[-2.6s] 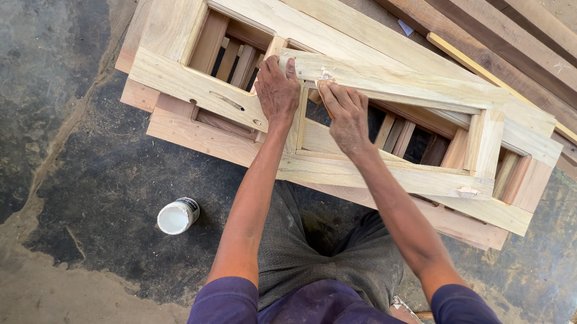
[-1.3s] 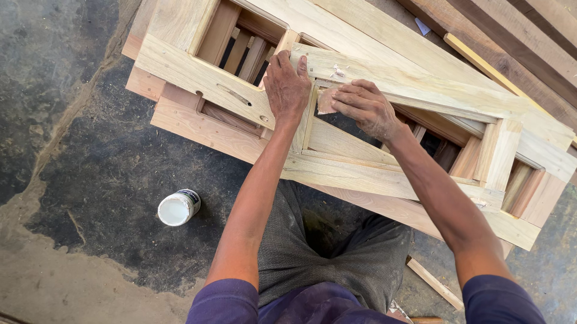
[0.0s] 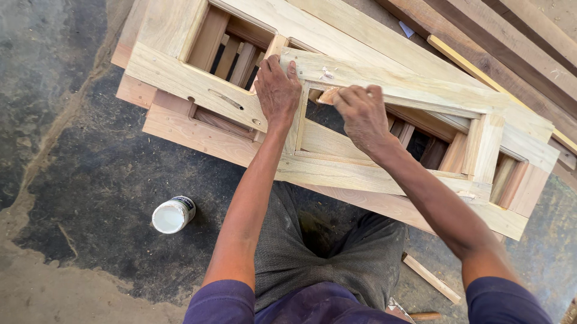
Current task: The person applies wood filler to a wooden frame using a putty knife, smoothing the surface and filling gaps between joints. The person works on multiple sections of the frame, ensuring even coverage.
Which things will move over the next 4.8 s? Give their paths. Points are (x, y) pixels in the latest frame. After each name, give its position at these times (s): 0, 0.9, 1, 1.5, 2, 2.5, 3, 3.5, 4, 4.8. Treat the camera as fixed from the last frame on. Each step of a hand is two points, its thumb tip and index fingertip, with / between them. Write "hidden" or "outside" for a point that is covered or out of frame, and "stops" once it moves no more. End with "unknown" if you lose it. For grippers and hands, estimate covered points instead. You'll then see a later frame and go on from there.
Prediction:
small putty knife with filler: (330, 95) (358, 90) (364, 95) (361, 97) (319, 88) (313, 98) (315, 101) (320, 105) (334, 80) (333, 74)
left hand: (294, 65)/(280, 61) (299, 64)/(283, 59) (299, 66)/(283, 61) (299, 65)/(284, 60) (296, 63)/(283, 60) (297, 64)/(283, 60) (298, 65)/(284, 60) (298, 62)/(283, 61) (296, 60)/(285, 63) (281, 53)/(277, 55)
right hand: (345, 104)/(334, 98) (365, 114)/(354, 93) (375, 114)/(358, 95) (360, 112)/(360, 96) (317, 92)/(315, 86) (323, 107)/(316, 89) (323, 105)/(311, 90) (339, 109)/(316, 112) (354, 72)/(332, 89) (350, 79)/(329, 71)

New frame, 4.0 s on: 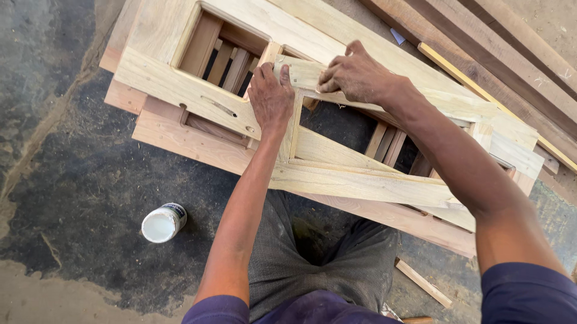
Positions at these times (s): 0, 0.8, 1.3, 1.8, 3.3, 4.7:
small putty knife with filler: (325, 87) (324, 81) (301, 75) (324, 88) (284, 62) (305, 81)
left hand: (287, 68)/(276, 71) (273, 61)/(268, 63) (268, 61)/(262, 63) (251, 67)/(255, 68) (244, 66)/(246, 62) (247, 63)/(248, 60)
right hand: (344, 80)/(322, 96) (340, 86)/(319, 79) (318, 73)/(296, 79) (345, 78)/(319, 91) (302, 67)/(282, 68) (326, 67)/(308, 89)

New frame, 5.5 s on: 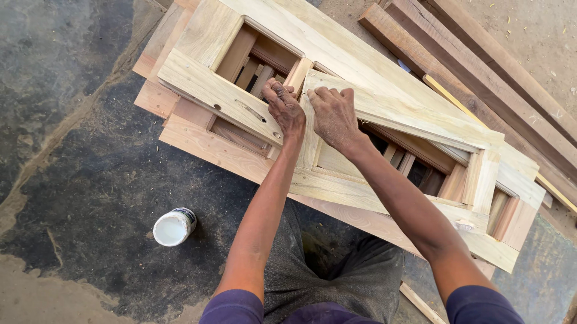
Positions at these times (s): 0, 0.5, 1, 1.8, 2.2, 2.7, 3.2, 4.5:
small pale rectangular wooden frame: (394, 157) (394, 157) (394, 157) (406, 161) (420, 163) (424, 164) (420, 169) (428, 164)
small putty knife with filler: (313, 95) (315, 114) (315, 108) (473, 229) (499, 243) (459, 211) hidden (436, 267)
left hand: (275, 83)/(279, 80) (267, 86)/(274, 80) (268, 86)/(274, 81) (380, 197)/(363, 167) (384, 214)/(386, 176) (383, 210)/(389, 177) (382, 212)/(391, 178) (369, 192)/(397, 179)
right hand: (321, 106)/(309, 93) (326, 118)/(309, 113) (331, 109)/(309, 110) (472, 230)/(471, 214) (499, 246)/(499, 236) (466, 212)/(464, 212) (438, 214)/(436, 212) (444, 273)/(442, 261)

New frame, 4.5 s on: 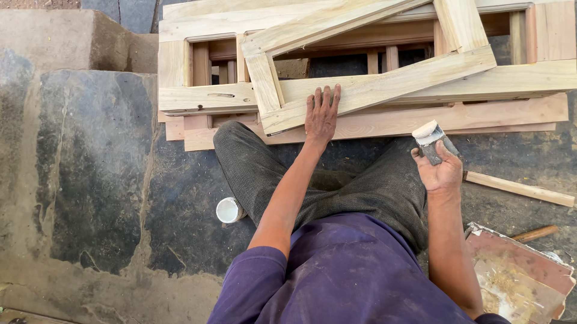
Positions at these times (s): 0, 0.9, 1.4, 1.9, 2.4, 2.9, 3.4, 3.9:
small pale rectangular wooden frame: (362, 50) (361, 50) (388, 57) (384, 52) (386, 51) (388, 45) stops
small putty knife with filler: (433, 141) (412, 134) (413, 130) (407, 133) (401, 135) (404, 135) (385, 140) (370, 139)
left hand: (328, 111)/(336, 84) (287, 119)/(262, 109) (326, 155)/(310, 137) (339, 176)/(325, 145) (342, 179)/(337, 149) (332, 159)/(318, 135) (331, 158)/(317, 136) (313, 140)/(302, 133)
right hand: (442, 141)/(439, 131) (421, 134)/(418, 124) (422, 131)/(418, 120) (415, 133)/(413, 123) (411, 135)/(407, 125) (414, 138)/(411, 127) (392, 140)/(388, 130) (377, 140)/(371, 129)

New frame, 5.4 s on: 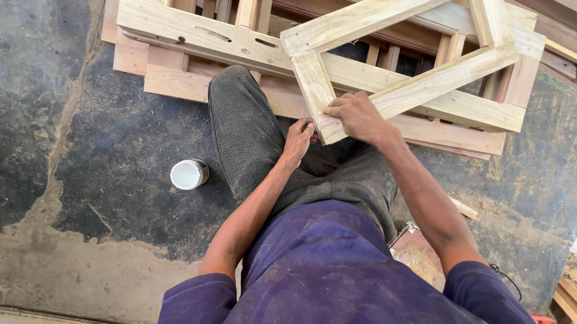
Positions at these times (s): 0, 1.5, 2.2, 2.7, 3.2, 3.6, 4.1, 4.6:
small putty knife with filler: (328, 113) (333, 129) (343, 146) (346, 147) (370, 129) (348, 137) (349, 121) (336, 143)
left hand: (314, 124)/(319, 122) (315, 124)/(319, 124) (315, 126)/(319, 124) (314, 126)/(318, 125) (316, 127)/(319, 125) (315, 129)/(318, 125) (316, 129)/(320, 126) (312, 137)/(320, 124)
right hand: (339, 115)/(325, 114) (346, 123)/(329, 125) (350, 154)/(339, 144) (355, 157)/(342, 151) (371, 128)/(371, 117) (349, 150)/(343, 134) (353, 126)/(350, 121) (343, 145)/(336, 137)

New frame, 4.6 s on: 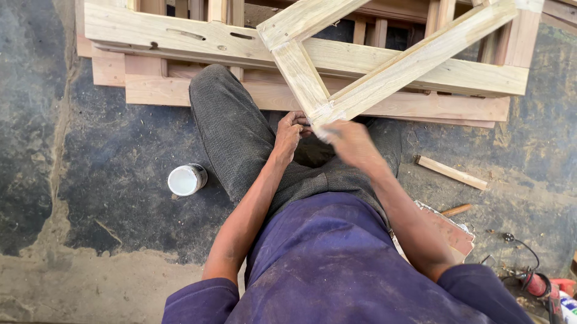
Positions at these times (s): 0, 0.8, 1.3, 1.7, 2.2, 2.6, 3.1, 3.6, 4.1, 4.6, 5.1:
small putty knife with filler: (325, 133) (350, 104) (315, 136) (342, 97) (317, 126) (388, 119) (383, 126) (379, 127) (408, 120) (417, 117) (420, 118)
left hand: (302, 128)/(309, 114) (302, 124)/(307, 117) (302, 124)/(307, 116) (302, 123)/(307, 115) (301, 123)/(306, 115) (303, 112)/(303, 96) (310, 106)/(334, 93) (311, 101)/(331, 97) (304, 103)/(318, 96) (321, 119)/(326, 102) (343, 113)/(321, 99)
right hand: (332, 134)/(323, 127) (355, 108)/(348, 100) (324, 136)/(316, 128) (353, 105)/(343, 98) (322, 135)/(316, 129) (386, 123)/(381, 110) (382, 130)/(376, 117) (379, 130)/(373, 120) (407, 125)/(404, 113) (417, 122)/(416, 110) (418, 121)/(418, 110)

